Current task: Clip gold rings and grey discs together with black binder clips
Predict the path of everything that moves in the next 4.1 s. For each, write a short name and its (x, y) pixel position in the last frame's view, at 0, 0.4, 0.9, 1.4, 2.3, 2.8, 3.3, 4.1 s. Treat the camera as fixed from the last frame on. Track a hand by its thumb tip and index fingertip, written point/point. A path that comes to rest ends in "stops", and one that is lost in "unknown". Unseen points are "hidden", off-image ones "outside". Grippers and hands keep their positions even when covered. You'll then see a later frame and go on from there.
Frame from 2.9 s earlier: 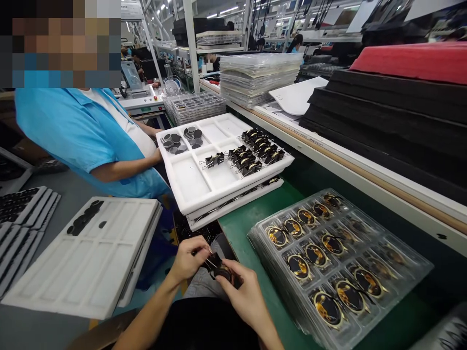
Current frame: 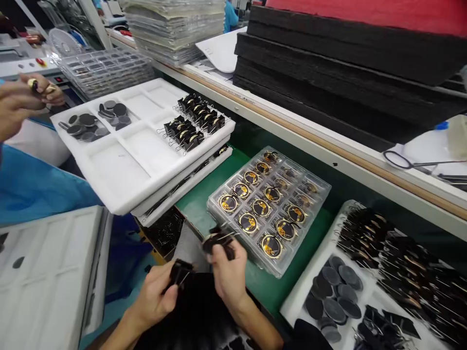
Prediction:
gold ring with grey discs: (228, 253) hidden hidden hidden hidden hidden hidden (368, 339)
gold ring with grey discs and clips: (217, 239) (191, 272) (192, 276) (195, 281) (170, 261) outside outside (213, 250)
black binder clip: (180, 273) (169, 255) (171, 270) (165, 270) hidden hidden hidden hidden
left hand: (176, 283)/(179, 290) (175, 257)/(173, 255) (181, 277)/(165, 274) (176, 275)/(164, 276) (160, 259)/(172, 246) outside outside (208, 249)/(211, 243)
right hand: (215, 244)/(212, 241) (182, 285)/(187, 285) (184, 287)/(185, 284) (189, 289)/(194, 290) (166, 256)/(168, 259) (107, 324)/outside unknown

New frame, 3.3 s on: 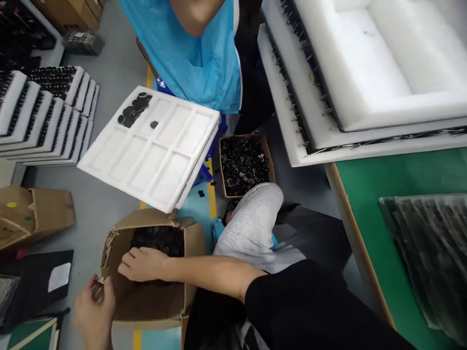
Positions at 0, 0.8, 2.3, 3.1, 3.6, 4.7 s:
bunch of clipped gold rings: outside outside outside outside outside (293, 190)

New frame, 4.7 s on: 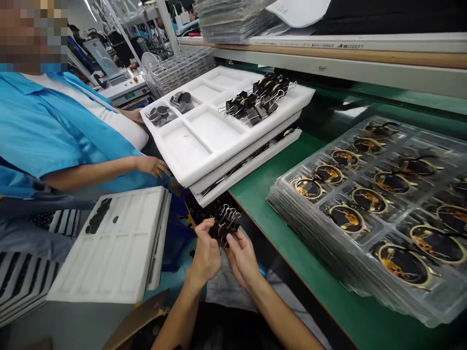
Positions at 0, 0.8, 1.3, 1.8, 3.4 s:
bunch of clipped gold rings: (225, 226) (225, 235) (223, 270) (220, 307) (249, 316)
left hand: (210, 238)/(212, 226) (216, 245)/(214, 254) (179, 267)/(185, 268) (220, 275)/(224, 280) unknown

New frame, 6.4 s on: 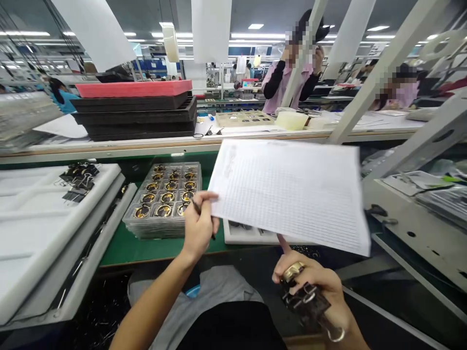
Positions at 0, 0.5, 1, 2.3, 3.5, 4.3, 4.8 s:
bunch of clipped gold rings: (306, 297) (286, 261) (281, 258) (246, 301) (183, 303) (188, 294) (187, 295)
printed paper form: (288, 193) (258, 224) (254, 218) (249, 241) (220, 242) (217, 244) (216, 244)
black pen: (202, 218) (215, 276) (185, 312) (207, 313) (168, 276) (145, 260) (152, 260)
left hand: (208, 196)/(211, 196) (221, 257)/(221, 248) (205, 268)/(204, 258) (208, 269)/(202, 279) (172, 250)/(163, 260) (168, 252)/(168, 252) (168, 252)/(167, 253)
right hand: (296, 295)/(290, 299) (288, 266)/(277, 260) (281, 262)/(276, 261) (250, 306)/(243, 307) (188, 303)/(194, 307) (192, 294)/(198, 298) (191, 295)/(199, 299)

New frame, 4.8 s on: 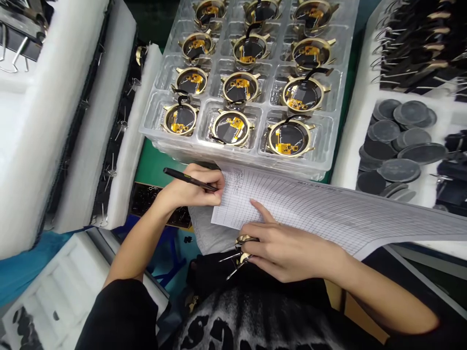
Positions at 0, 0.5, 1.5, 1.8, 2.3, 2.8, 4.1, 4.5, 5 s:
black pen: (191, 180) (191, 180) (191, 177) (192, 179) (191, 179) (197, 178) (200, 178) stops
left hand: (217, 190)/(216, 193) (218, 190)/(217, 193) (220, 191)/(219, 194) (221, 191)/(219, 194) (222, 190)/(222, 194) (226, 192)/(228, 195) (231, 191)/(229, 195) stops

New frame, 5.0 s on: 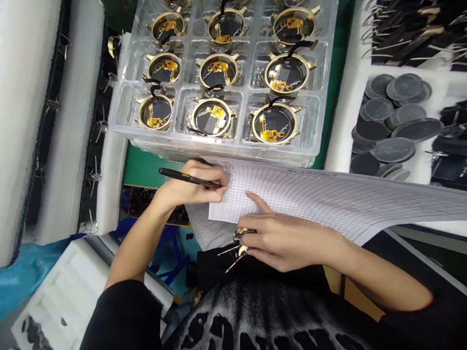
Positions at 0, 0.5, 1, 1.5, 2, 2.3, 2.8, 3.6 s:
printed paper form: (312, 197) (312, 197) (313, 197) (312, 197) (312, 197) (313, 197) (313, 196) (325, 198)
black pen: (189, 178) (190, 177) (189, 177) (189, 177) (187, 177) (191, 178) (190, 178) (187, 244)
left hand: (222, 187)/(222, 192) (222, 188)/(222, 192) (223, 187)/(224, 190) (224, 188)/(224, 191) (226, 187)/(227, 190) (227, 187)/(228, 191) (229, 188)/(229, 190) (185, 216)/(192, 214)

